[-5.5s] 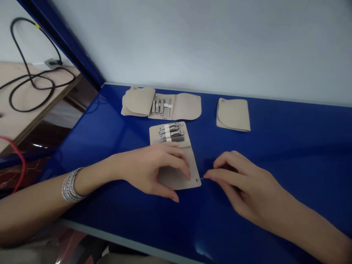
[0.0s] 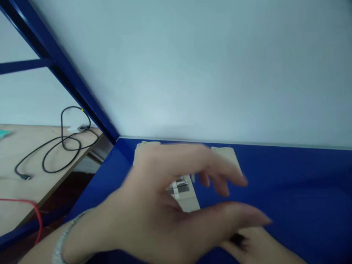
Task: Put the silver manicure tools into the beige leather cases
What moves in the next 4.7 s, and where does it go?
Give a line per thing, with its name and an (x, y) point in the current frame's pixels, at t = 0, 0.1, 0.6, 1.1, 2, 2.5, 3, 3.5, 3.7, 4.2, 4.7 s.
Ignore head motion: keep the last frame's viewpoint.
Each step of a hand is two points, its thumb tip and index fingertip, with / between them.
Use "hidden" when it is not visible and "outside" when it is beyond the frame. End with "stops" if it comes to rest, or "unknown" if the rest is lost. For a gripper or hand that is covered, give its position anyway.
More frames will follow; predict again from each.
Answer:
beige leather manicure case: (184, 198) (184, 198) (184, 198) (184, 198) (182, 213) (183, 207) (183, 207) (183, 211) (183, 211) (177, 209) (178, 212)
thin silver manicure tool: hidden hidden hidden (214, 210) (196, 179) (192, 183) (192, 187) (190, 189) (190, 186) (187, 185) (187, 185)
right hand: (211, 236)/(211, 244) (213, 237)/(214, 247) (219, 233)/(223, 246) (222, 208)/(215, 207) (206, 182)/(199, 179) (197, 184)/(197, 182) (196, 187)/(201, 185) (196, 188)/(199, 186) (196, 188)/(195, 184) (193, 190)/(186, 186) (193, 191)/(187, 190)

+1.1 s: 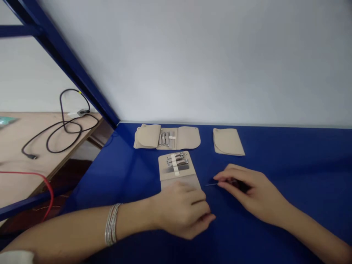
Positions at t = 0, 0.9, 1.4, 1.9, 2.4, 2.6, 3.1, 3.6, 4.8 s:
beige leather manicure case: (178, 176) (181, 182) (181, 178) (182, 178) (181, 181) (182, 181) (176, 179) (176, 181) (178, 187)
thin silver manicure tool: (213, 184) (196, 157) (191, 159) (191, 162) (189, 164) (190, 161) (187, 161) (186, 162) (189, 157)
left hand: (213, 216)/(202, 213) (189, 184)/(186, 159) (185, 169)/(184, 160) (184, 169)/(183, 164) (185, 175)/(182, 169) (185, 173)/(181, 169) (179, 170)/(179, 168) (178, 170)/(176, 169) (179, 167)/(175, 163)
right hand: (221, 182)/(214, 181) (206, 160)/(199, 157) (197, 161)/(197, 158) (195, 162)/(200, 160) (195, 162)/(198, 160) (195, 163)/(194, 159) (192, 166)/(186, 163) (192, 167)/(187, 166) (195, 161)/(190, 158)

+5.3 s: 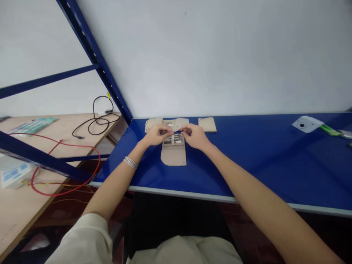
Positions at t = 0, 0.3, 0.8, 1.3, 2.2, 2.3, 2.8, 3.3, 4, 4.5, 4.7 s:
left hand: (174, 135)/(174, 135) (175, 148)/(178, 145) (175, 146)/(178, 149) (173, 138)/(177, 140) (179, 145)/(180, 146) (177, 142)/(178, 143) (175, 136)/(176, 137) (172, 130)/(172, 131) stops
right hand: (183, 133)/(180, 131) (183, 133)/(180, 131) (183, 133)/(180, 131) (184, 132)/(181, 130) (184, 131)/(181, 130) (184, 132)/(181, 130) (183, 133)/(181, 132) (181, 138)/(178, 136) (180, 138)/(177, 137) stops

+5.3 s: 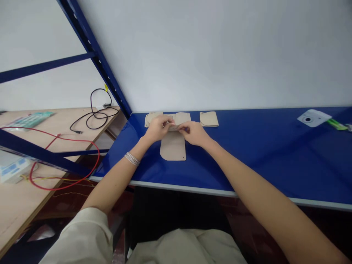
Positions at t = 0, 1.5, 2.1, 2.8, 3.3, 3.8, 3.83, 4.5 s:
beige leather manicure case: (173, 142) (176, 145) (176, 145) (178, 142) (176, 135) (173, 133) (173, 134) (176, 139)
left hand: (174, 123)/(173, 125) (177, 142)/(178, 139) (178, 141)/(178, 139) (181, 160)/(180, 152) (177, 135)/(180, 134) (176, 126)/(174, 128) (175, 125)/(173, 127) (178, 129)/(176, 130)
right hand: (182, 131)/(176, 131) (195, 152)/(191, 154) (196, 153)/(191, 156) (187, 123)/(186, 123) (189, 122)/(188, 121) (191, 130)/(189, 128) (190, 130)/(188, 129) (184, 127)/(188, 133)

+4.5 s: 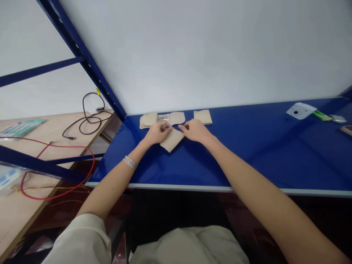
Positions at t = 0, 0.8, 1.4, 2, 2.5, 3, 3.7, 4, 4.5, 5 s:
beige leather manicure case: (172, 139) (174, 142) (175, 143) (175, 141) (178, 138) (177, 137) (179, 138) (179, 137) stops
right hand: (178, 126)/(183, 133) (179, 134)/(177, 132) (180, 133)/(175, 129) (178, 129)/(175, 129) (183, 111)/(186, 127) (189, 131)/(187, 132) (183, 124)/(181, 124) (179, 127)/(180, 118) (179, 128)/(181, 121) (178, 129)/(175, 127)

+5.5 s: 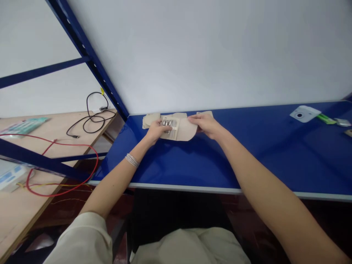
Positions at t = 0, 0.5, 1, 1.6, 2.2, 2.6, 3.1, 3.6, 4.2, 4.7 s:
beige leather manicure case: (178, 129) (175, 138) (176, 140) (176, 143) (175, 145) (178, 146) (189, 140) stops
beige leather manicure case: (205, 115) (205, 115) (205, 115) (205, 115) (205, 115) (205, 115) (203, 118) (208, 129) (209, 125) hidden
left hand: (174, 129)/(171, 123) (176, 124)/(178, 131) (178, 129)/(178, 133) (179, 130)/(178, 131) (179, 133)/(178, 134) (181, 133)/(180, 134) (186, 133)/(185, 128) (187, 133)/(187, 130) stops
right hand: (188, 120)/(186, 119) (179, 133)/(180, 127) (178, 129)/(180, 131) (179, 130)/(179, 134) (178, 132)/(180, 136) (179, 132)/(181, 136) (200, 121)/(203, 115) (206, 122)/(209, 132) (209, 122)/(214, 132) unknown

